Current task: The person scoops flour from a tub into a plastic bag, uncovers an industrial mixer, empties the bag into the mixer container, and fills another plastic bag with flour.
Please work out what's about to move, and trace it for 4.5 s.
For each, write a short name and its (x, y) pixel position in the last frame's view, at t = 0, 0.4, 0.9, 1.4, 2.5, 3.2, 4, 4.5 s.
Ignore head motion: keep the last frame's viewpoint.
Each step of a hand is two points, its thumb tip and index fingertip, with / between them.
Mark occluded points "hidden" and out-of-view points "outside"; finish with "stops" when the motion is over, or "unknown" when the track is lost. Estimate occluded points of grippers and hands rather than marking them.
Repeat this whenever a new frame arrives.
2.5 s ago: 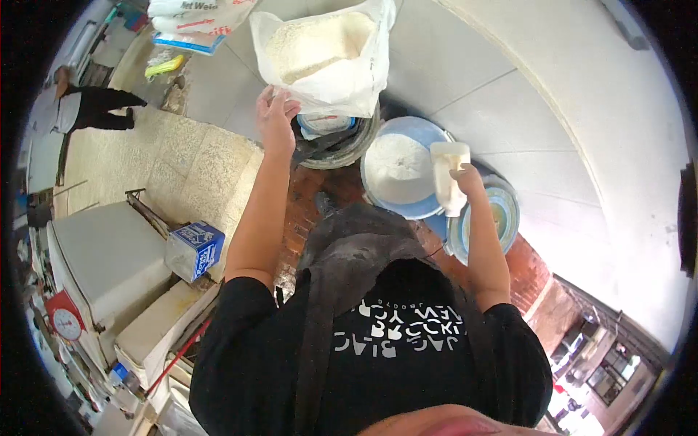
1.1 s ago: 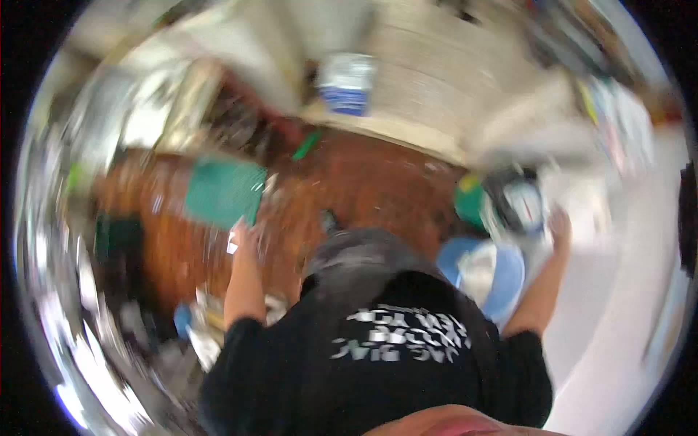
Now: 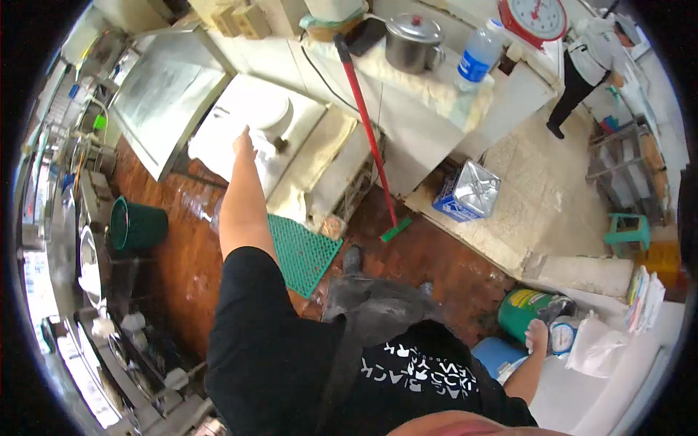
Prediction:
round white plastic lid: (265, 107) (235, 98) (257, 22) (275, 17) (299, 3) hidden hidden hidden
hinged metal mixer lid with handle: (253, 133) (253, 133) (253, 133) (253, 133) (253, 133) (254, 137) (241, 81) (237, 90)
cream cloth: (313, 163) (313, 163) (313, 163) (313, 163) (313, 163) (313, 163) (313, 163) (273, 131)
left hand: (249, 125)/(247, 135) (222, 118)/(220, 118) (229, 52)/(222, 53) (246, 44)/(241, 44) (232, 134)/(218, 136) (227, 170)/(230, 176) (232, 71)/(232, 75) (271, 122)/(270, 118)
right hand: (532, 322)/(530, 323) (500, 338)/(499, 337) (490, 346)/(489, 345) (492, 329)/(498, 324) (456, 271)/(465, 259) (447, 268)/(455, 256) (330, 219)/(331, 207) (352, 230)/(356, 219)

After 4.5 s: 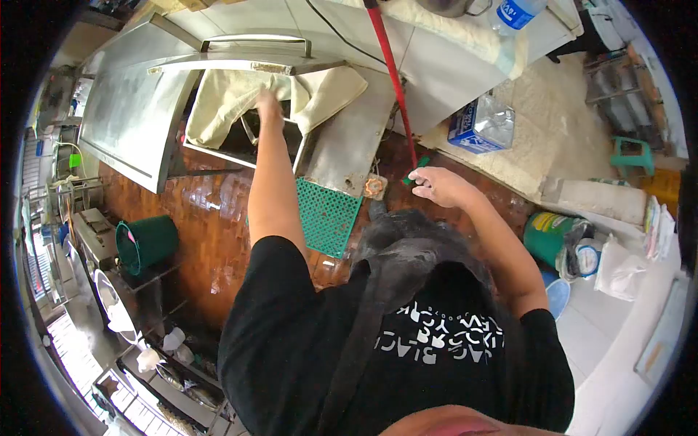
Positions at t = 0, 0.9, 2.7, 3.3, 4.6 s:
cream cloth: (278, 98) (268, 111) (421, 134) (498, 139) (514, 147)
left hand: (278, 89)/(273, 85) (282, 78)/(288, 80) (369, 32)/(380, 64) (441, 145)/(462, 165) (445, 60)/(444, 56)
right hand: (416, 192)/(414, 179) (317, 110)/(326, 99) (468, 142)/(449, 127) (533, 131)/(536, 112) (609, 203)/(611, 197)

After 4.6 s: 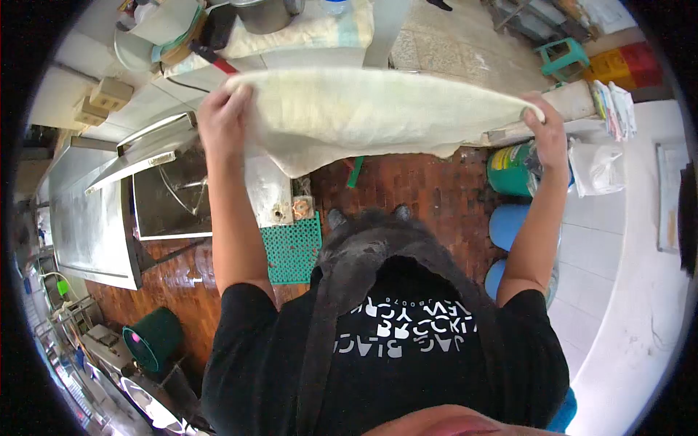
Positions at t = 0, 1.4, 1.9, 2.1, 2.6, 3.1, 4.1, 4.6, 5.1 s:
white plastic flour bag: (597, 168) (597, 168) (597, 168) (597, 168) (597, 168) (597, 168) (603, 171) (608, 168) (576, 172)
cream cloth: (376, 112) (340, 136) (255, 155) (257, 158) stops
left hand: (251, 85)/(254, 80) (319, 140)/(315, 132) (239, 156)/(230, 151) (261, 169)/(241, 160) (402, 151)/(398, 137) (503, 162)/(499, 151) (621, 170)/(621, 164) (599, 169)/(597, 166) (538, 165)/(541, 164)
right hand: (520, 107)/(522, 100) (347, 93)/(356, 67) (272, 153)/(271, 150) (319, 167)/(317, 159) (493, 231)/(493, 232) (568, 219)/(567, 216) (628, 173)/(625, 172) (631, 163)/(628, 162) (633, 178)/(626, 176)

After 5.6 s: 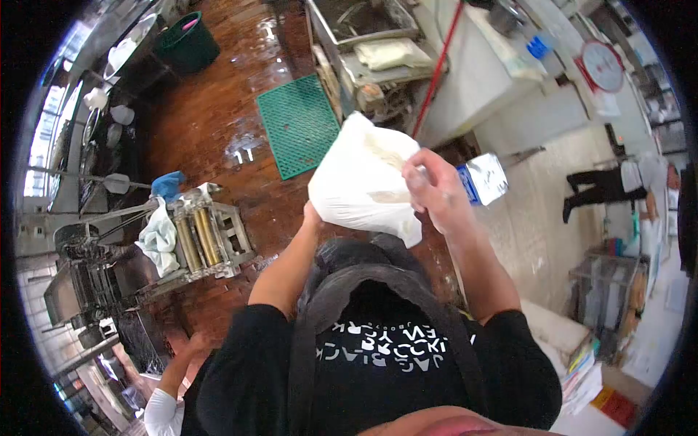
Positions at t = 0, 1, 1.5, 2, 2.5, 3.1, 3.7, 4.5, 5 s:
white plastic flour bag: (365, 180) (267, 36) (321, 1) (332, 8) (328, 17) (332, 24) (358, 8) (362, 9) (363, 2)
left hand: (321, 190)/(337, 180) (223, 39)/(230, 40) outside outside outside (306, 4)/(309, 9) outside outside outside
right hand: (408, 174)/(408, 178) outside outside outside outside outside outside outside/(373, 0) outside

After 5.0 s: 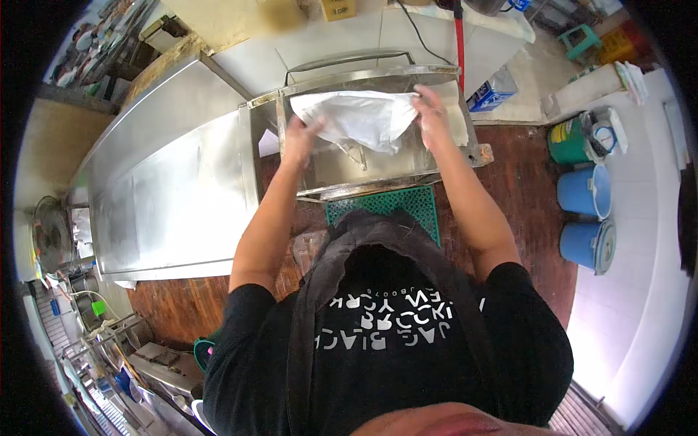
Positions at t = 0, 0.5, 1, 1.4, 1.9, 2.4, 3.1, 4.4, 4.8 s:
white plastic flour bag: (358, 118) (370, 121) (368, 122) (365, 121) (367, 117) (363, 128) (362, 133) (371, 131) (353, 124)
left hand: (319, 119)/(318, 117) (329, 122)/(330, 118) (307, 105)/(319, 111) (307, 104)/(316, 107) (313, 106)/(320, 111) (306, 109)/(312, 119) (321, 117)/(321, 120) (314, 115)/(318, 130) (334, 114)/(339, 112)
right hand: (413, 103)/(414, 94) (422, 98)/(424, 88) (420, 98)/(421, 86) (422, 100)/(425, 89) (429, 97)/(432, 82) (422, 105)/(422, 93) (411, 111)/(414, 100) (413, 109)/(407, 103) (353, 110)/(348, 103)

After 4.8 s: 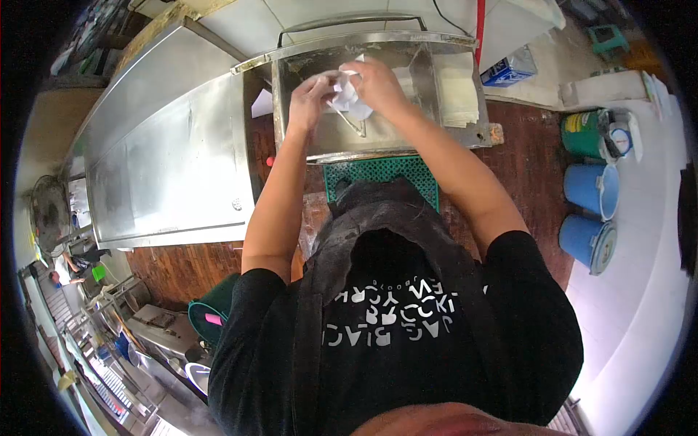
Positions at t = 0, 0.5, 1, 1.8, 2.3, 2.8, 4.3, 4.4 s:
white plastic flour bag: (349, 93) (368, 74) (372, 91) (366, 86) (354, 90) (340, 94) (609, 128) (630, 148)
left hand: (328, 81)/(334, 78) (325, 105)/(323, 106) (310, 86)/(308, 85) (305, 74)/(302, 74) (297, 90)/(293, 90) (311, 111)/(310, 106) (608, 131)/(606, 121) (629, 152)/(629, 144)
right hand: (350, 78)/(344, 69) (399, 65)/(393, 55) (434, 82)/(431, 77) (429, 86)/(426, 80) (417, 95)/(416, 87) (385, 122)/(381, 114) (553, 274)/(552, 274) (555, 277)/(553, 278)

